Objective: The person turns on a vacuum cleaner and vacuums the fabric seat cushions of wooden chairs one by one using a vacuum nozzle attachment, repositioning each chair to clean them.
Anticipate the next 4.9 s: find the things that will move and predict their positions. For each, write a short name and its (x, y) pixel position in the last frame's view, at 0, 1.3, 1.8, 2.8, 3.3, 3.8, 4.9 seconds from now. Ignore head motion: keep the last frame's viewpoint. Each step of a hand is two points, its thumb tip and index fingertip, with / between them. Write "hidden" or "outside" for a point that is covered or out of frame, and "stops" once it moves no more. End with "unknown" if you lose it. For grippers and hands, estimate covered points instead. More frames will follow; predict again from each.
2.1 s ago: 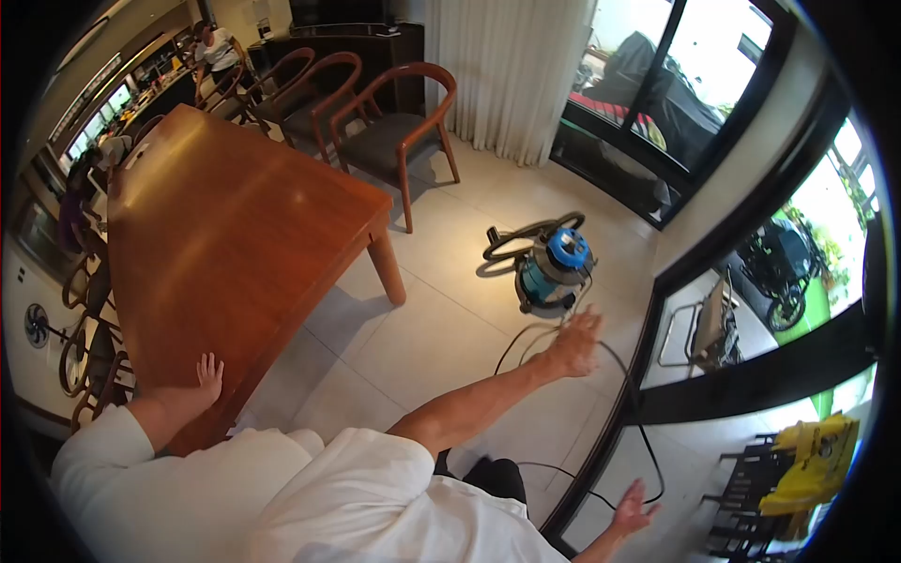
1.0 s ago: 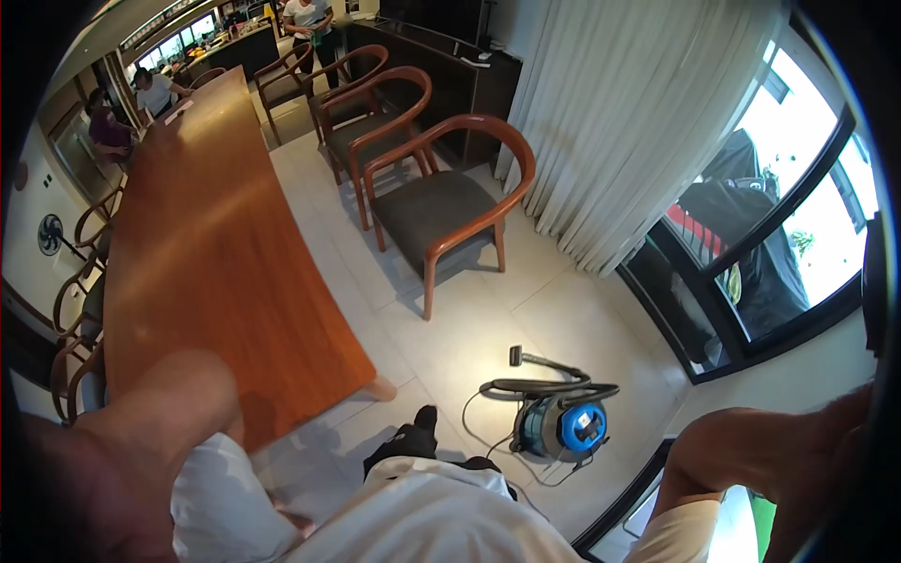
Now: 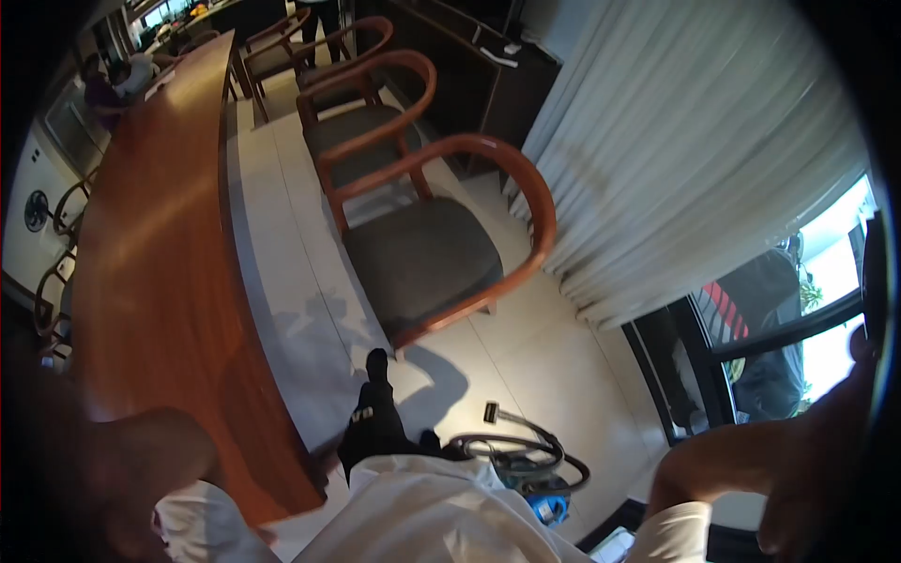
wooden armchair with gray seat: (422, 256) (506, 278) stops
vacuum nozzle wand with hose: (518, 421) (518, 421) (518, 421) (522, 423) (516, 361) (491, 367) (482, 399)
blue and black canister vacuum: (532, 493) (532, 493) (532, 493) (532, 493) (532, 493) (546, 492) (554, 485)
right hand: (760, 497)/(851, 401) (580, 309)/(579, 315) (549, 451)/(565, 461) (604, 442)/(601, 437) (546, 527)/(537, 512) (571, 505)/(565, 506) (586, 494)/(590, 504)

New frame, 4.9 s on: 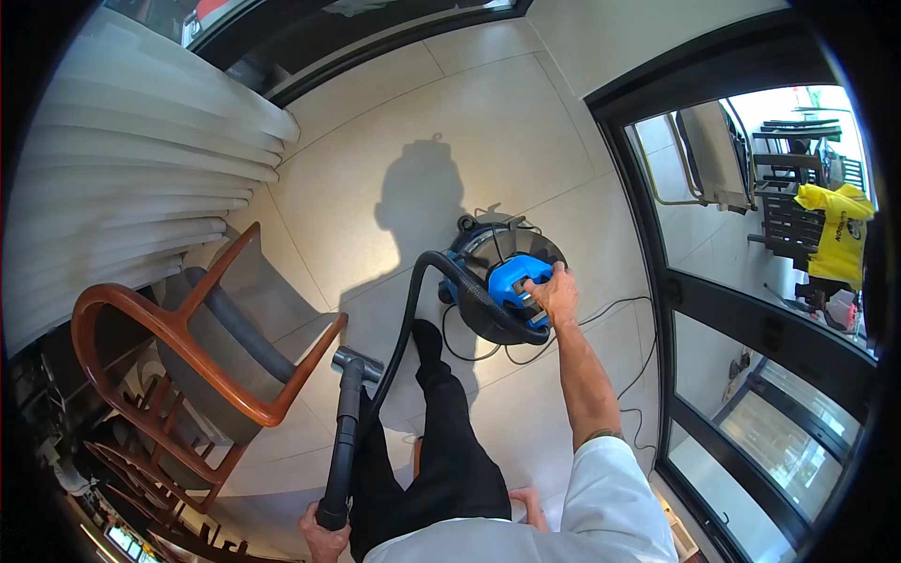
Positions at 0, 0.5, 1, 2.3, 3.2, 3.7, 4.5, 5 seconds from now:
vacuum nozzle wand with hose: (345, 429) (362, 404) (273, 377) (240, 310) (197, 285) (187, 304) (198, 361) (197, 365)
left hand: (344, 519)/(331, 507) (362, 503)/(337, 489) (310, 529)/(291, 506) (189, 342)/(168, 333) (185, 372)/(165, 371) (184, 374)/(166, 370) (194, 389)/(186, 394) (197, 391)/(183, 394)
right hand: (529, 283)/(554, 268) (384, 377)/(384, 356) (226, 522)/(211, 491) (171, 376)/(173, 353) (141, 358)/(137, 336) (133, 368)/(127, 350) (149, 424)/(140, 402) (148, 426)/(137, 403)

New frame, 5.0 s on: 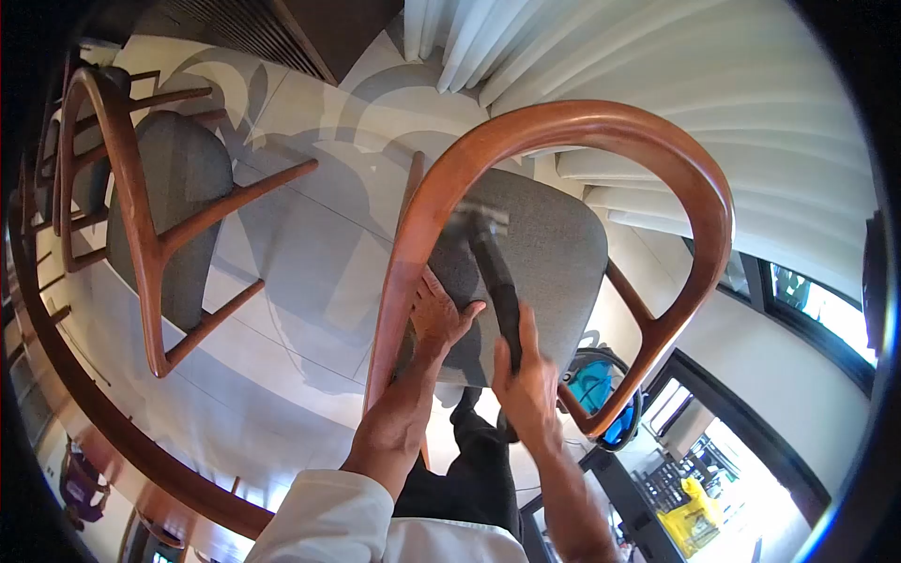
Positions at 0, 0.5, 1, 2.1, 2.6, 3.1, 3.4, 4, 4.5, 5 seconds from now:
vacuum nozzle wand with hose: (494, 274) (577, 305) (605, 325) (615, 378) (585, 426) (582, 427) (530, 445) (513, 425) (450, 429) (433, 424)
left hand: (478, 305)/(418, 263) (485, 304)/(419, 263) (527, 303)/(511, 232) (514, 301)/(511, 234) (533, 355)/(566, 294) (521, 348)/(563, 294) (521, 349)/(560, 294) (517, 356)/(562, 317) unknown
right hand: (497, 338)/(532, 295) (568, 368)/(602, 339) (588, 382)/(619, 360) (590, 417)/(607, 408) (559, 460)/(581, 449) (555, 452)/(576, 447) (498, 471)/(522, 469) (472, 449)/(483, 446) (414, 454)/(435, 453) (395, 452)/(418, 450)

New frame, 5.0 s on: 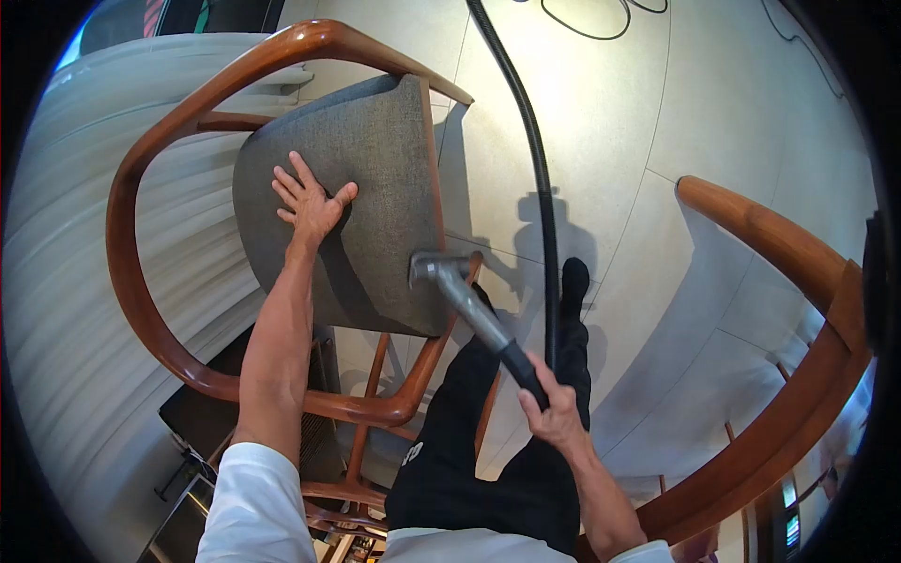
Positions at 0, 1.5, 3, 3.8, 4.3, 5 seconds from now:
vacuum nozzle wand with hose: (481, 321) (274, 330) (218, 345) (297, 360) (271, 394) (238, 364)
left hand: (361, 187)/(292, 157) (306, 412)/(307, 371) (218, 334)/(227, 349) (301, 320)/(299, 362) (268, 378)/(277, 393) (234, 351)/(247, 368)
right hand: (521, 392)/(531, 351) (305, 373)/(340, 389) (240, 268)/(231, 264) (224, 391)/(225, 368) (294, 485)/(301, 479) (245, 266)/(230, 263)

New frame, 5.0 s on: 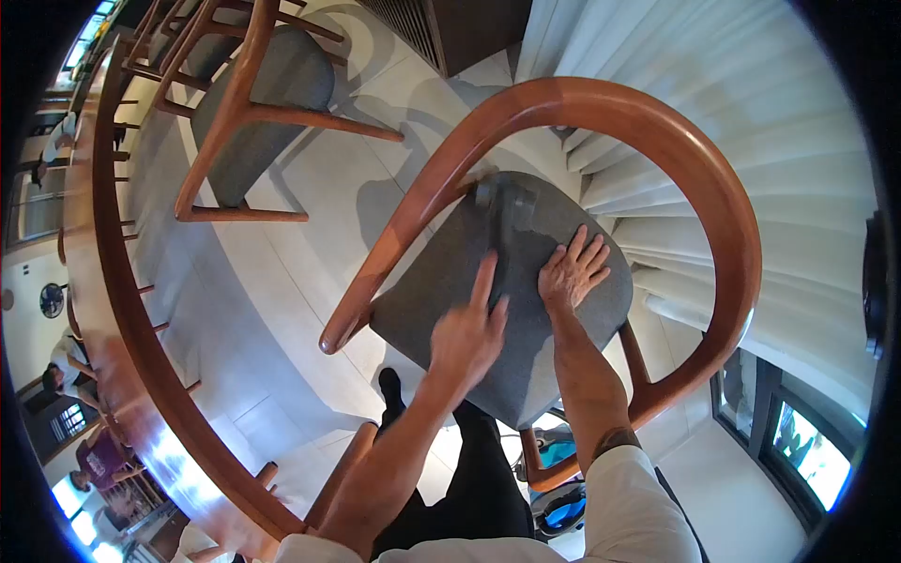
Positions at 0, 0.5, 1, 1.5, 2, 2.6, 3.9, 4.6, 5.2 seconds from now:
vacuum nozzle wand with hose: (496, 246) (413, 285) (381, 369) (406, 421) (419, 422) (430, 427) (410, 400) (392, 361) (495, 248)
left hand: (502, 304)/(481, 258) (420, 357)/(396, 328) (402, 427)/(373, 400) (429, 475)/(403, 453) (431, 473)/(422, 451) (454, 471)/(445, 451) (430, 459)/(415, 438) (394, 431)/(380, 401) (478, 316)/(462, 280)
right hand: (564, 247)/(586, 227) (561, 246)/(583, 224) (562, 244)/(584, 225) (500, 292)/(527, 267) (498, 289)/(528, 263) (492, 290)/(524, 263) (500, 290)/(531, 265) (504, 295)/(530, 271) (543, 297)/(559, 273)

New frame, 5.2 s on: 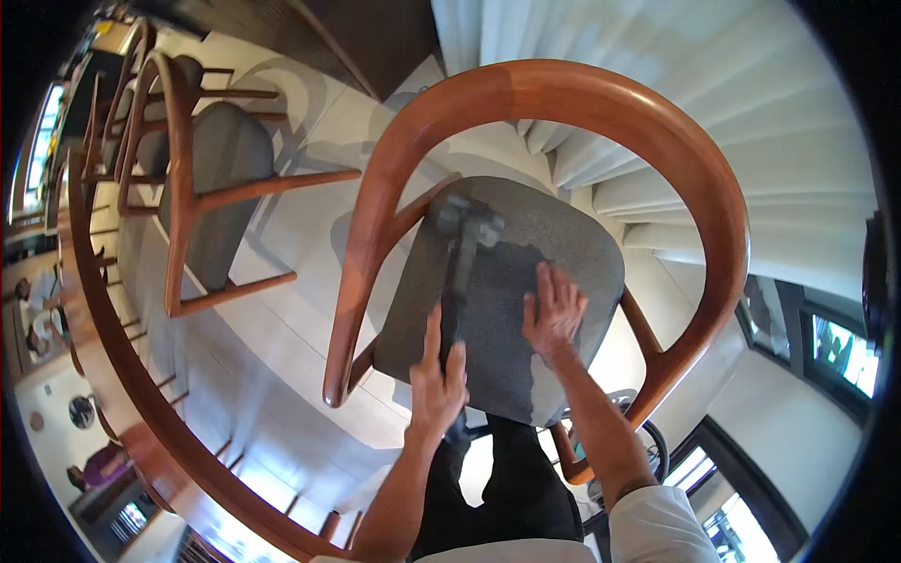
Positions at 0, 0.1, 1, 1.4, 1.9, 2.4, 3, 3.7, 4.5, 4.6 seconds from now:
vacuum nozzle wand with hose: (458, 270) (473, 223) (565, 266) (616, 278) (596, 327) (558, 392) (539, 408) (497, 475) (490, 461) (449, 448)
left hand: (458, 343)/(435, 311) (474, 274)/(452, 244) (542, 336)/(531, 291) (587, 329)/(590, 283) (556, 384)/(566, 339) (512, 431)/(531, 393) (502, 434)/(518, 398) (448, 499)/(464, 471) (552, 375)/(578, 363) (553, 376)/(578, 360)
right hand: (529, 298)/(538, 268) (561, 270)/(581, 245) (573, 282)/(598, 258) (558, 335)/(586, 314) (565, 342)/(602, 329) (507, 408)/(552, 395) (509, 410)/(549, 391) (453, 513)/(481, 497) (449, 472)/(467, 478) (397, 466)/(421, 476)

